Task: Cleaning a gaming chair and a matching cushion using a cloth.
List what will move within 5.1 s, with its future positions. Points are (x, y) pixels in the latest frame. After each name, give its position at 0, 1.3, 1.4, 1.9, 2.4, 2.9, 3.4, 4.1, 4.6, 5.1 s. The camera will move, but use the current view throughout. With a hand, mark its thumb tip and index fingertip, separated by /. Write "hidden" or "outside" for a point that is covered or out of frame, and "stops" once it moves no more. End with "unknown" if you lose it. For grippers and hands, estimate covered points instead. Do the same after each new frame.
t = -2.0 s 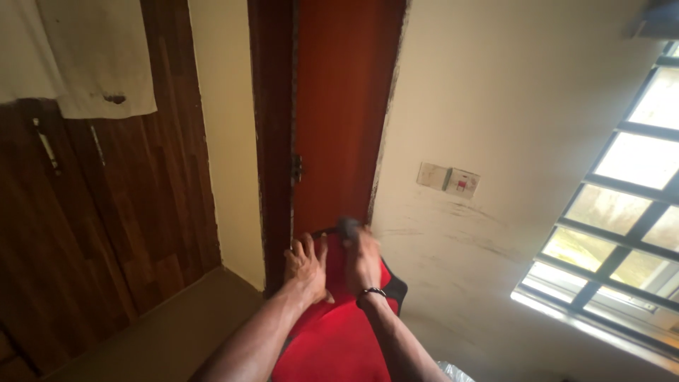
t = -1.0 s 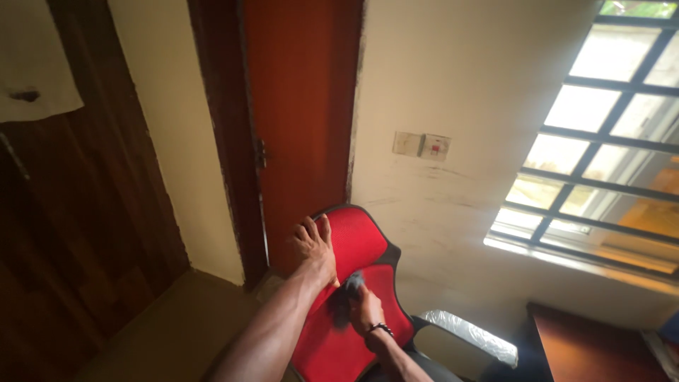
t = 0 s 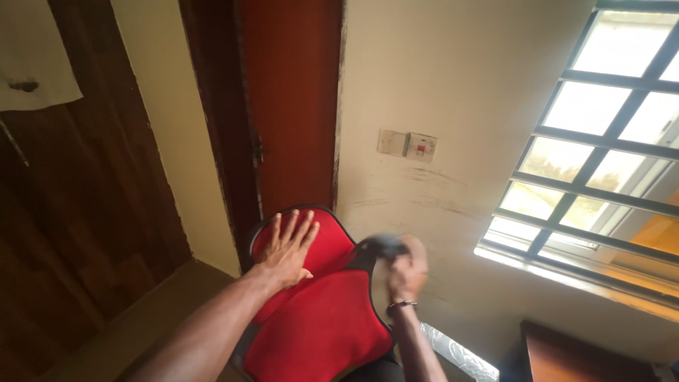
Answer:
blue-grey cloth: (386, 247) (412, 271) (401, 235) (369, 223) (364, 321) (259, 327) (410, 274) outside (355, 295) (346, 282)
left hand: (312, 275)/(312, 218) (323, 273)/(335, 240) (323, 274)/(335, 237) (322, 276)/(334, 241) (306, 271)/(309, 229) (267, 282)/(224, 250) (245, 303)/(237, 307) (230, 314)/(226, 320) (220, 320)/(219, 328) (212, 333)/(217, 336)
right hand: (408, 255)/(405, 244) (400, 267)/(410, 266) (394, 258)/(402, 249) (372, 241)/(377, 223) (368, 314)/(376, 309) (279, 333)/(278, 326) (382, 280)/(389, 273) (269, 379)/(255, 375) (332, 309)/(326, 310) (333, 304)/(349, 289)

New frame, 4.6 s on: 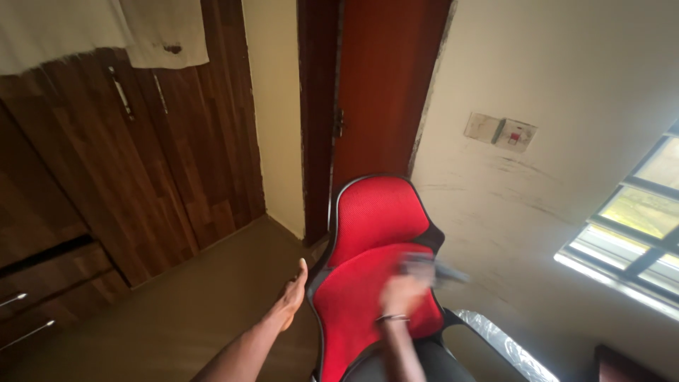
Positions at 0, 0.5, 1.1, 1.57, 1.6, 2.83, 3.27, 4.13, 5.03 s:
blue-grey cloth: (426, 268) (422, 252) (389, 251) (339, 345) (346, 334) (344, 317) (406, 251) (422, 247) (383, 322)
left hand: (301, 262)/(296, 270) (293, 270)/(294, 276) (290, 274)/(300, 286) (295, 279)/(302, 288) (296, 280)/(302, 288) (327, 318)/(321, 322) (329, 310)/(325, 306) (391, 246)/(393, 240) (389, 254)/(394, 244)
right hand: (401, 276)/(395, 276) (407, 270)/(425, 260) (393, 271)/(400, 254) (339, 345)/(353, 338) (345, 335)/(359, 330) (339, 336)/(339, 331) (383, 275)/(398, 252) (403, 267)/(416, 249) (391, 314)/(396, 312)

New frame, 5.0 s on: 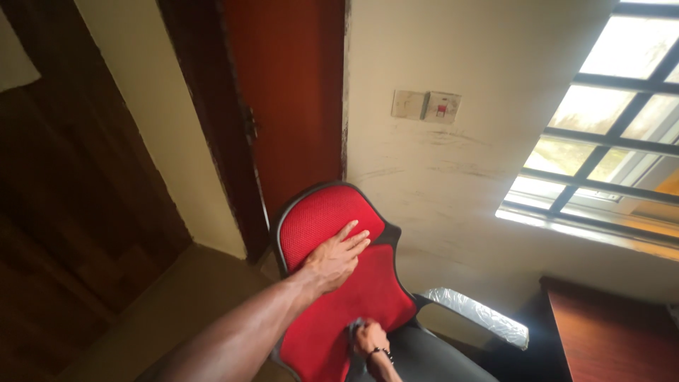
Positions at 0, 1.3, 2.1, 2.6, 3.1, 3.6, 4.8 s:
blue-grey cloth: (355, 331) (393, 299) (390, 322) (376, 375) (360, 331) (339, 355) outside
left hand: (347, 268)/(349, 254) (346, 287)/(345, 272) (355, 307)/(357, 297) (351, 319)/(355, 308) (344, 321)/(354, 302) (322, 355)/(337, 336) (308, 371)/(327, 351)
right hand: (361, 320)/(365, 315) (374, 300)/(377, 297) (393, 313)/(397, 314) (382, 367)/(383, 371) (342, 361)/(353, 344) (334, 368)/(344, 357) outside

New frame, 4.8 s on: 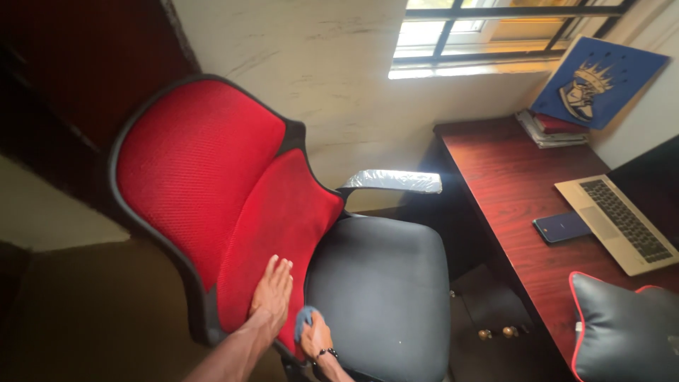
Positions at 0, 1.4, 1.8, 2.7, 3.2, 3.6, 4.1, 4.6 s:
blue-grey cloth: (303, 319) (326, 236) (325, 277) (307, 302) (439, 171) (320, 291) (354, 233) (379, 220)
left hand: (283, 303)/(292, 277) (284, 231)/(293, 204) (276, 226)/(289, 197) (289, 241)/(294, 219) (305, 240)/(307, 221) (311, 253)/(314, 232) (317, 275)/(313, 268) (314, 295)/(311, 284)
right hand: (306, 322)/(310, 316) (336, 233)/(342, 218) (312, 293)/(313, 286) (310, 305)/(313, 302) (389, 192)/(392, 197) (326, 285)/(325, 284) (357, 245)/(358, 245) (386, 231)/(389, 225)

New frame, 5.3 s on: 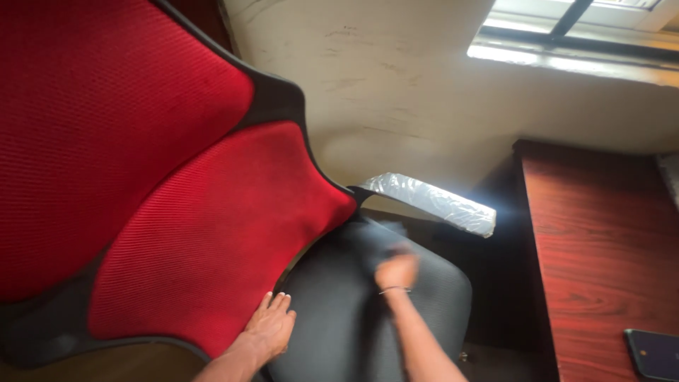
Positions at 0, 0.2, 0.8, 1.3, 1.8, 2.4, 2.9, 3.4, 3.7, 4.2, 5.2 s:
blue-grey cloth: (386, 241) (488, 260) (424, 258) (291, 346) (324, 361) (366, 236) outside outside (263, 301) (238, 323) (270, 349)
left hand: (281, 340)/(288, 314) (282, 343)/(288, 321) (266, 379)/(269, 357) outside/(273, 378) outside outside outside outside outside/(201, 379) outside outside
right hand: (397, 257)/(392, 253) (447, 249)/(472, 243) (413, 282)/(430, 270) (323, 338)/(324, 338) outside/(352, 381) (358, 300)/(355, 270) outside outside (264, 364)/(255, 346) (252, 360)/(255, 338) (278, 372)/(273, 363)

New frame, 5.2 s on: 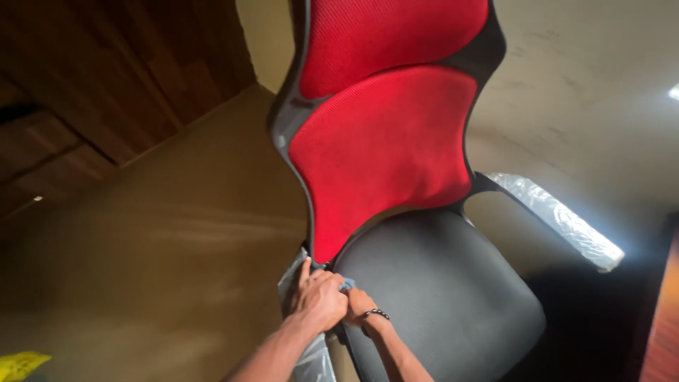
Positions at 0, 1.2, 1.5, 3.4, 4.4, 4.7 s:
blue-grey cloth: (347, 284) (365, 285) (378, 287) (398, 362) outside (438, 294)
left hand: (340, 291)/(341, 281) (344, 291)/(341, 293) (343, 295)/(340, 295) (372, 340)/(376, 311) (373, 375)/(382, 339) (377, 372)/(387, 338)
right hand: (347, 305)/(344, 296) (394, 315)/(390, 316) (397, 293)/(390, 275) outside/(429, 380) outside (434, 323)/(444, 313)

